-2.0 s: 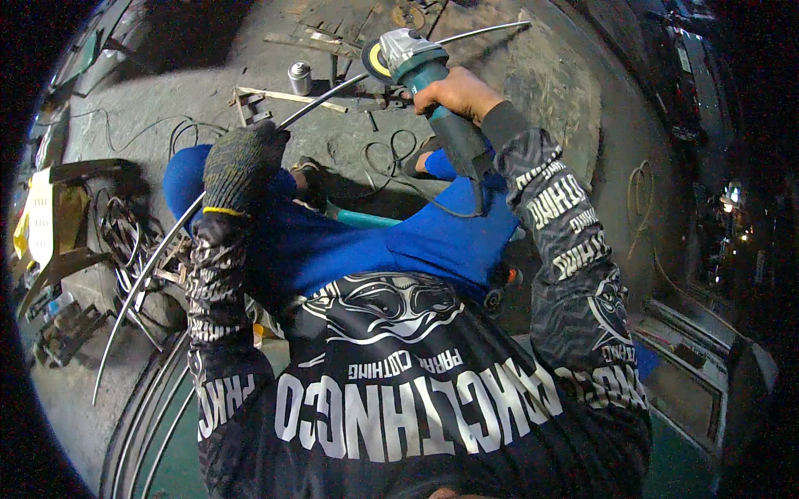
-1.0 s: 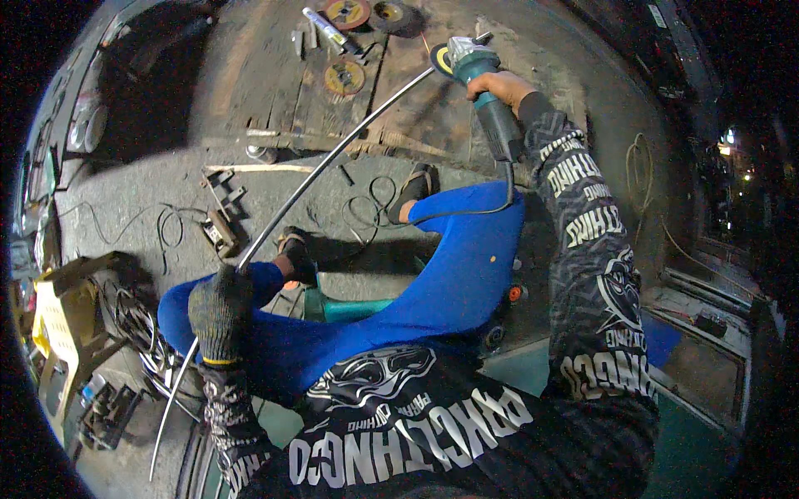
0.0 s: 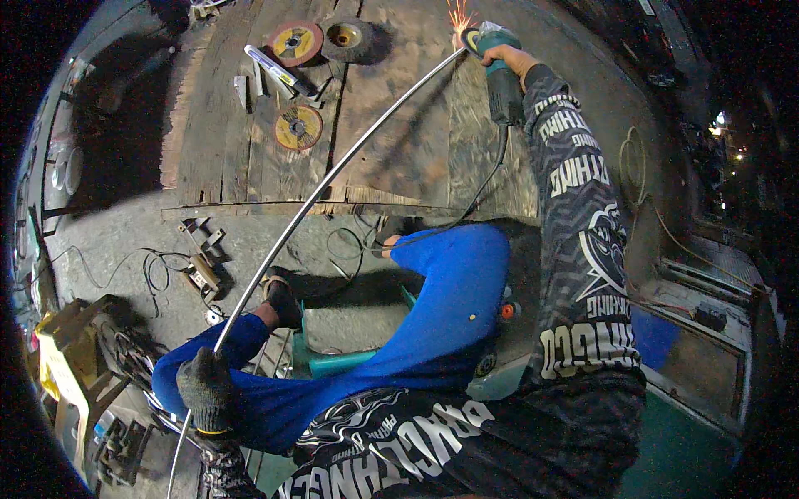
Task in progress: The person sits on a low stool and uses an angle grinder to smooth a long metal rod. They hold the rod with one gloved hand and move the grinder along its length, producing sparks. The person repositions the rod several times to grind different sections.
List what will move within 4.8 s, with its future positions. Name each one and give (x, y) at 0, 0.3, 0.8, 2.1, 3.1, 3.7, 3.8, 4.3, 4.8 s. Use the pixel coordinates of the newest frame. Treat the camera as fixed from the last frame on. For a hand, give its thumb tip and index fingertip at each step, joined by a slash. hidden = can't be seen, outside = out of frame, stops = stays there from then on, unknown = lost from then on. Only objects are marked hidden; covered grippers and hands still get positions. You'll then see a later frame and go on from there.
teal angle grinder: (499, 70) (495, 71) (472, 97) (353, 228) (288, 310) (329, 275) (344, 261) (396, 178) (450, 143)
long metal rod: (303, 210) (300, 213) (263, 268) (237, 317) (231, 328) (236, 307) (238, 308) (244, 275) (266, 253)
left hand: (216, 351)/(211, 361) (218, 354)/(212, 364) (224, 353)/(216, 356) (230, 350)/(221, 349) (229, 348)/(221, 346) (229, 344)/(219, 339) (229, 347)/(218, 343) (227, 341)/(215, 344) (216, 358)/(207, 365)
right hand: (488, 58)/(479, 61) (480, 60)/(475, 64) (452, 93)/(449, 95) (331, 245)/(339, 232) (283, 339)/(300, 303) (314, 303)/(335, 267) (326, 292)/(344, 255) (372, 192)/(381, 183) (426, 148)/(429, 147)

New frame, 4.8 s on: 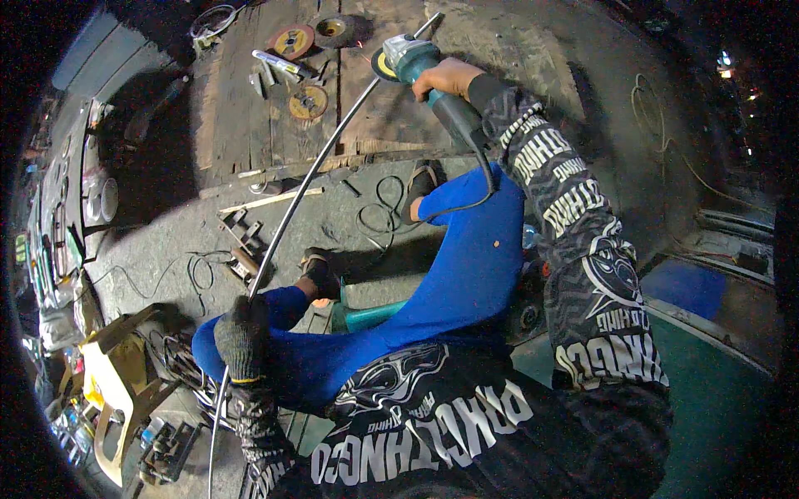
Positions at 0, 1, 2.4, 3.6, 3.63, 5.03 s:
teal angle grinder: (437, 87) (471, 28) (385, 150) (325, 242) (326, 240) (427, 97)
long metal rod: (296, 202) (318, 167) (274, 258) (264, 272) (264, 273) (283, 236)
left hand: (253, 302)/(244, 312) (251, 298)/(249, 310) (266, 298)/(258, 304) stops
right hand: (418, 95)/(421, 96) (457, 21)/(449, 24) (367, 167)/(370, 158) (324, 274)/(337, 240) (327, 270)/(339, 237) (412, 103)/(405, 108)

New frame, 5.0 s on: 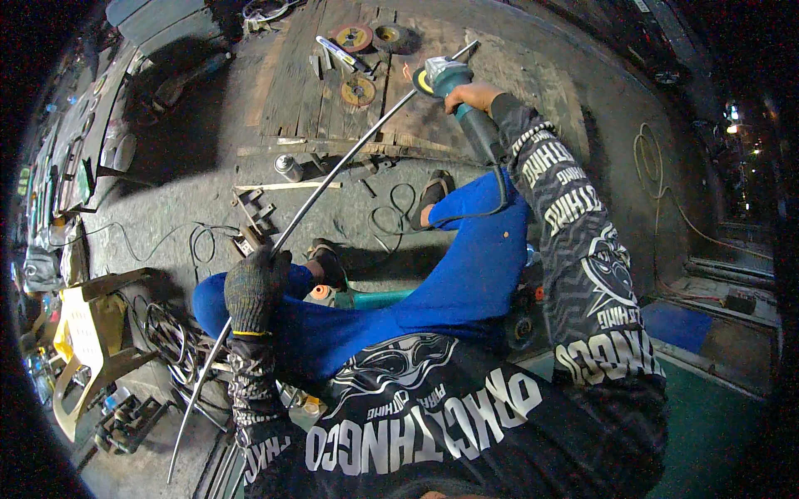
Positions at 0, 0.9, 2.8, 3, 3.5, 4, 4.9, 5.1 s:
teal angle grinder: (462, 105) (500, 60) (422, 124) (404, 136) (360, 188) (353, 205) (438, 166) (452, 158)
long metal rod: (316, 195) (339, 183) (305, 195) (301, 197) (289, 202) (290, 202) (283, 240) (283, 240)
left hand: (287, 254)/(272, 255) (272, 254)/(262, 266) (281, 257)/(267, 265) (278, 255)/(265, 259) (278, 251)/(267, 256) (280, 254)/(270, 256) (271, 347)/(262, 337) (271, 373)/(260, 363)
right hand: (448, 107)/(441, 111) (484, 54)/(483, 57) (401, 133)/(405, 126) (386, 148)/(395, 139) (343, 207)/(355, 190) (338, 227)/(359, 204) (439, 163)/(432, 162) (452, 167)/(446, 158)

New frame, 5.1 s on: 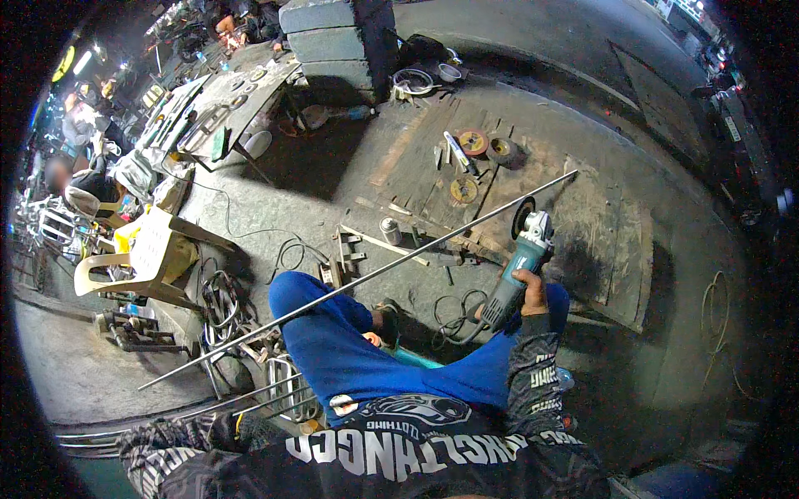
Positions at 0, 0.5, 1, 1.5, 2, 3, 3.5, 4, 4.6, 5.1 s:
teal angle grinder: (519, 266) (518, 271) (519, 267) (518, 260) (502, 265) (506, 271) (512, 268) (480, 268) (428, 270) (463, 260)
long metal rod: (363, 278) (363, 278) (363, 278) (397, 258) (384, 246) (377, 253) (373, 254) (379, 250) (379, 249) (394, 248)
left hand: (305, 361)/(301, 351) (293, 386)/(288, 372) (291, 392)/(286, 374) (348, 301)/(345, 281) (348, 270)/(346, 269) (347, 279)/(346, 284) (340, 277)/(341, 279) (349, 276)/(346, 271) (353, 273)/(351, 267) (351, 281)/(350, 275)
right hand: (516, 273)/(515, 265) (513, 278)/(509, 267) (513, 280)/(513, 265) (511, 265)/(509, 252) (497, 272)/(493, 261) (500, 272)/(496, 264) (505, 267)/(504, 261) (465, 269)/(472, 261) (415, 288)/(436, 274) (450, 276)/(468, 269)

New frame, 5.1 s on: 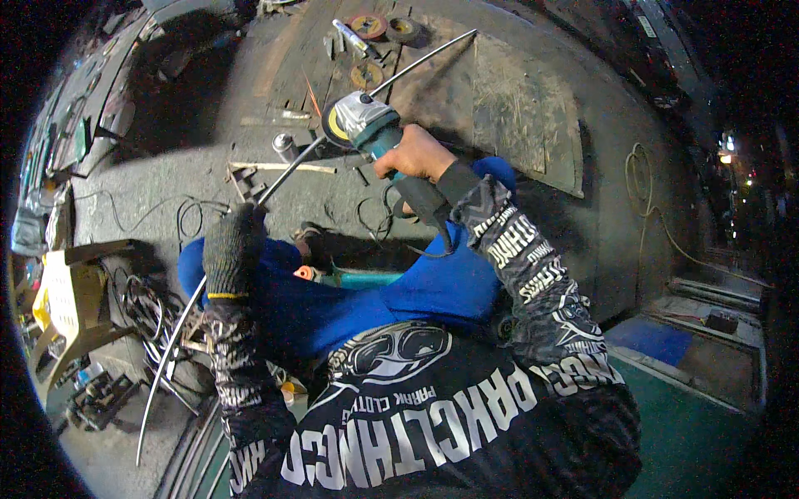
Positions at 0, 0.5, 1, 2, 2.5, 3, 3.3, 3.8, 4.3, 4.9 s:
teal angle grinder: (390, 150) (411, 152) (388, 168) (485, 61) (496, 46) (478, 61) (459, 83) (392, 135) (349, 180) (383, 155)
long metal rod: (295, 163) (304, 185) (300, 189) (349, 145) (349, 145) (327, 160) (306, 185) (291, 191) (284, 200) (292, 194)
left hand: (259, 221)/(255, 214) (260, 248)/(256, 243) (262, 251)/(258, 249) (255, 248)/(253, 256) (251, 253)/(247, 256) (257, 247)/(251, 254) (260, 255)/(252, 260) (265, 242)/(256, 240) stops
right hand: (379, 173)/(397, 160) (397, 176)/(415, 170) (386, 194)/(400, 174) (471, 62)/(476, 66) (483, 38)/(481, 42) (465, 56)/(460, 58) (443, 83)/(443, 86) (373, 148)/(387, 141) (333, 204)/(356, 186) (367, 181)/(387, 163)

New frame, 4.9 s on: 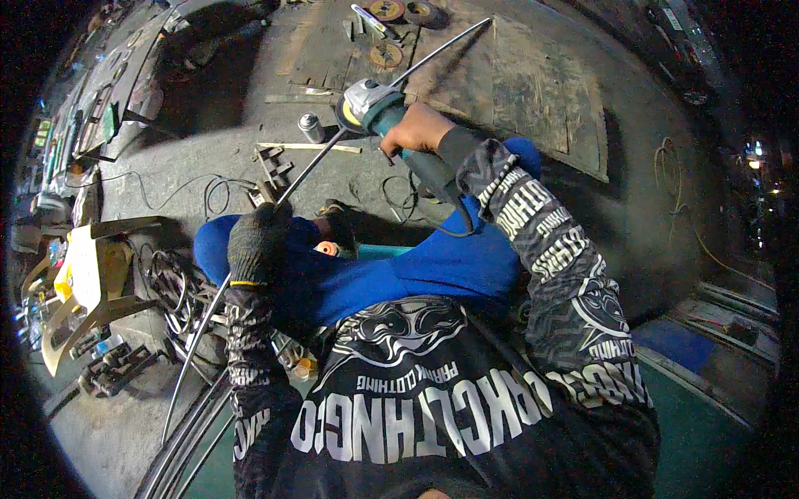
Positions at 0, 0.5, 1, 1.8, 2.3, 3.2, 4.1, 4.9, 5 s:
teal angle grinder: (399, 131) (467, 77) (508, 38) (510, 30) (479, 58) (376, 136) (398, 138) (475, 71) (477, 69)
long metal rod: (311, 166) (332, 143) (367, 119) (364, 118) (334, 142) (306, 174) (309, 173) (346, 131) (348, 129)
left hand: (287, 209)/(277, 214) (281, 211)/(271, 224) (273, 218)/(264, 230) (274, 217)/(264, 229) (280, 214)/(271, 222) (284, 213)/(275, 213) (289, 214)/(275, 221) (279, 211)/(270, 222) (279, 212)/(269, 223)
right hand: (383, 155)/(404, 139) (448, 84)/(456, 84) (493, 38)/(492, 39) (495, 25)/(495, 30) (461, 59)/(459, 63) (361, 158)/(384, 139) (388, 161)/(404, 144) (458, 83)/(467, 81) (462, 80)/(470, 79)

